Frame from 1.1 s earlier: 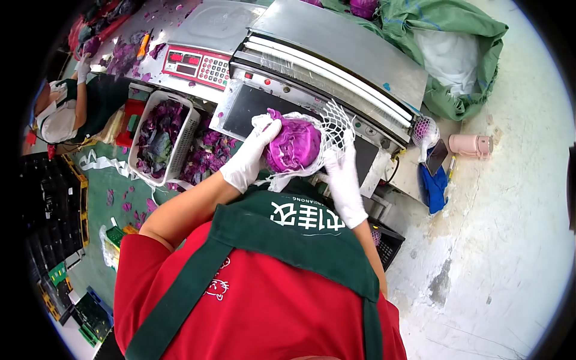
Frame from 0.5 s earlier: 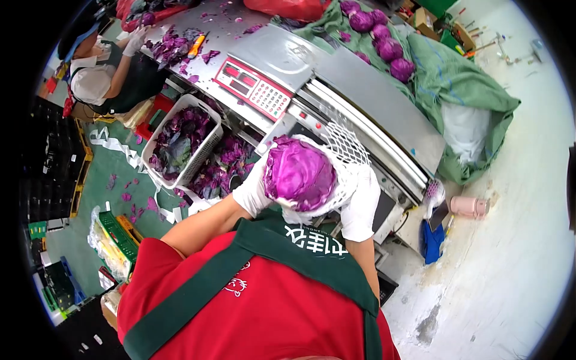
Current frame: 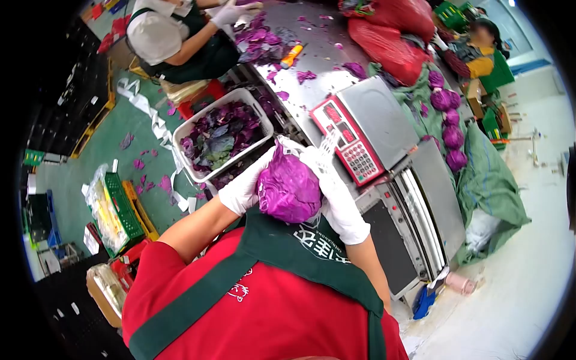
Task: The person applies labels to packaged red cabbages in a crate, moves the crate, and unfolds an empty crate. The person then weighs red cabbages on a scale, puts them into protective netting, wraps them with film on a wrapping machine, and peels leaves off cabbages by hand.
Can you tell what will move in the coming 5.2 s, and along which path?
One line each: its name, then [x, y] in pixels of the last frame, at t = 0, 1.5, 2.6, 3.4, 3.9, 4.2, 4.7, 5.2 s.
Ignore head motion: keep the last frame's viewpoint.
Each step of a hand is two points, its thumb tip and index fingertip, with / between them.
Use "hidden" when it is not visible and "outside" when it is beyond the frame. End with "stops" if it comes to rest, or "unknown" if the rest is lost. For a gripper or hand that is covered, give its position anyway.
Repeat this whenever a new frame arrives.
red cabbage: [289, 187] [391, 141] [392, 126] [295, 89] [255, 81] [264, 74] [280, 71] [282, 70]
white foam net sleeve: [322, 151] hidden hidden hidden hidden [223, 115] stops
small metal knife: hidden hidden hidden [474, 180] [299, 49] [295, 35] [302, 70] [294, 70]
left hand: [274, 146]/[290, 150] [392, 135]/[393, 119] [406, 125]/[387, 103] [297, 84]/[291, 74] [255, 77]/[250, 70] [264, 71]/[256, 63] [284, 72]/[268, 56] [286, 71]/[273, 57]
right hand: [333, 167]/[314, 150] [456, 268]/[457, 263] [428, 263]/[425, 260] [456, 186]/[455, 179] [287, 61]/[289, 63] [291, 44]/[290, 48] [304, 75]/[306, 72] [301, 80]/[301, 77]

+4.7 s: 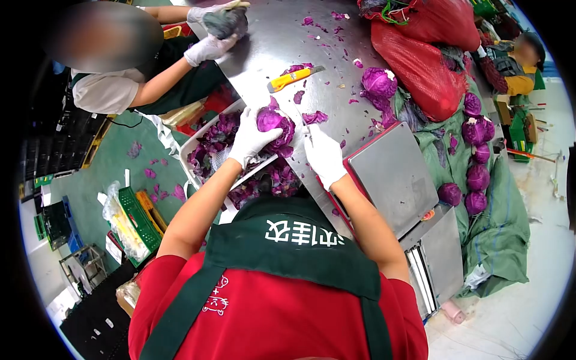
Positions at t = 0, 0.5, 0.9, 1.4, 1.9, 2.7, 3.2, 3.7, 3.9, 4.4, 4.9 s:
small metal knife: [303, 129] [293, 123] [295, 122] [295, 119] [293, 118] [302, 89] [286, 112] [308, 94] [319, 90] [286, 120] [309, 107]
left hand: [280, 130]/[258, 103] [283, 130]/[265, 105] [284, 127]/[263, 103] [278, 132]/[259, 104] [282, 125]/[264, 103] [285, 131]/[266, 101] [280, 128]/[261, 106] [283, 133]/[264, 111] [276, 126]/[251, 105] [282, 142]/[262, 107] [282, 145]/[263, 111]
right hand: [306, 137]/[308, 129] [303, 140]/[303, 133] [301, 136]/[303, 134] [300, 127]/[302, 127] [300, 130]/[298, 115] [295, 108]/[296, 102] [296, 127]/[296, 116] [311, 105]/[313, 106] [313, 110]/[317, 104] [290, 128]/[294, 117] [303, 117]/[306, 113]

